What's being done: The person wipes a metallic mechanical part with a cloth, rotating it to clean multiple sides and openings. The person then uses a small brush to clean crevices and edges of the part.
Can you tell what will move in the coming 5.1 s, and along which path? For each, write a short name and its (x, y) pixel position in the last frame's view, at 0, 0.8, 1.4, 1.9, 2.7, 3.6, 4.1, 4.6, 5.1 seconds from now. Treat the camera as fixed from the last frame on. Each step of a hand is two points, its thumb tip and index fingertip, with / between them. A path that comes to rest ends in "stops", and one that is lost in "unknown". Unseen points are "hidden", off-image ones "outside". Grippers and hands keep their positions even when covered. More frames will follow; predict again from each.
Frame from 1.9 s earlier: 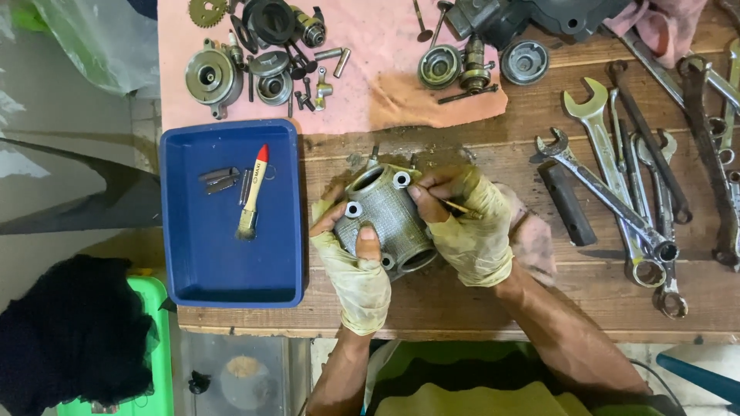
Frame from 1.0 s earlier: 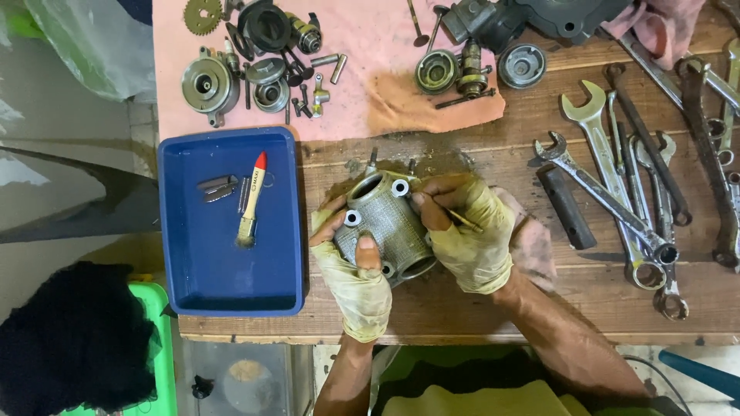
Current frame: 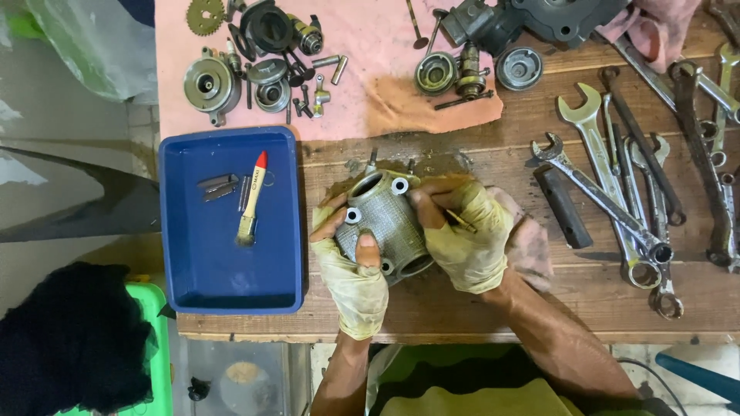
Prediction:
thin stick-like cleaning brush: (447, 211) (453, 205) (449, 210) (457, 207) (457, 197) (444, 190) (445, 188) (449, 188) (438, 193)
left hand: (395, 237)/(349, 214) (367, 234)/(347, 217) (367, 234)/(348, 217) (364, 231)/(347, 217) (365, 234)/(347, 218) (358, 233)/(346, 221) (366, 237)/(350, 222) stops
right hand: (408, 187)/(424, 203) (423, 182)/(439, 200) (414, 189)/(422, 198) (413, 187)/(423, 193) (417, 183)/(431, 181) (416, 186)/(429, 186) (418, 182)/(429, 189) (420, 178)/(429, 187) (418, 192)/(427, 195)

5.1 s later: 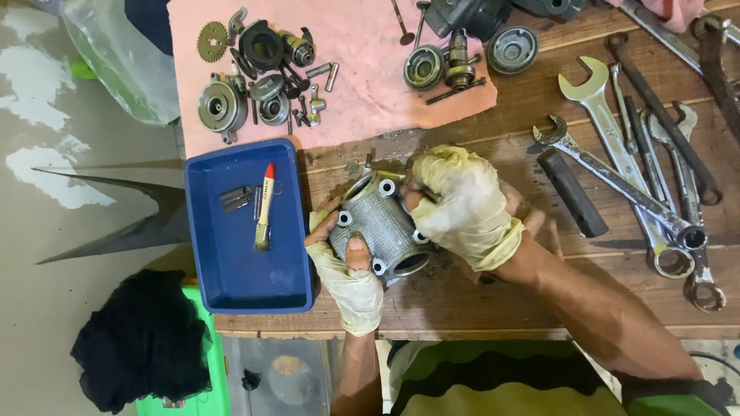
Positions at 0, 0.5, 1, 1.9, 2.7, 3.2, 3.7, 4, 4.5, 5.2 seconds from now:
silver metal cylinder head: (380, 225) (386, 229) (392, 230) (390, 229) (392, 230) (397, 233) stops
thin stick-like cleaning brush: (423, 192) (468, 157) (464, 197) (458, 194) (473, 197) (473, 217) (465, 226) stops
left hand: (363, 237)/(339, 223) (357, 233)/(344, 208) (362, 228)/(352, 206) (370, 225)/(352, 205) (365, 230)/(355, 206) (370, 230)/(369, 201) stops
right hand: (403, 192)/(412, 194) (440, 196)/(455, 131) (434, 196)/(457, 195) (434, 196)/(442, 184) (439, 200)/(454, 193) (443, 216)/(459, 215) (442, 224)/(447, 230) (444, 223)/(449, 235) (450, 220)/(452, 231) (446, 237)/(443, 237)

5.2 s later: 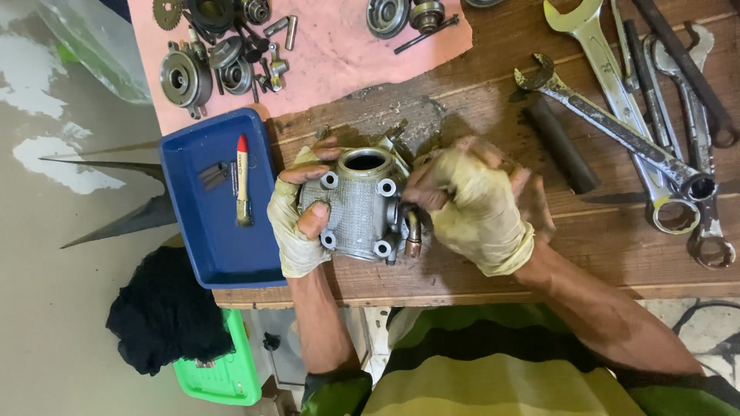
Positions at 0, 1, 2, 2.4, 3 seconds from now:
thin stick-like cleaning brush: (434, 191) (436, 191) (434, 186) (448, 167) (471, 137)
right hand: (411, 206)/(405, 206) (403, 183)/(410, 194) (429, 173)/(421, 180) (467, 156)/(455, 158) (467, 164)/(447, 161)

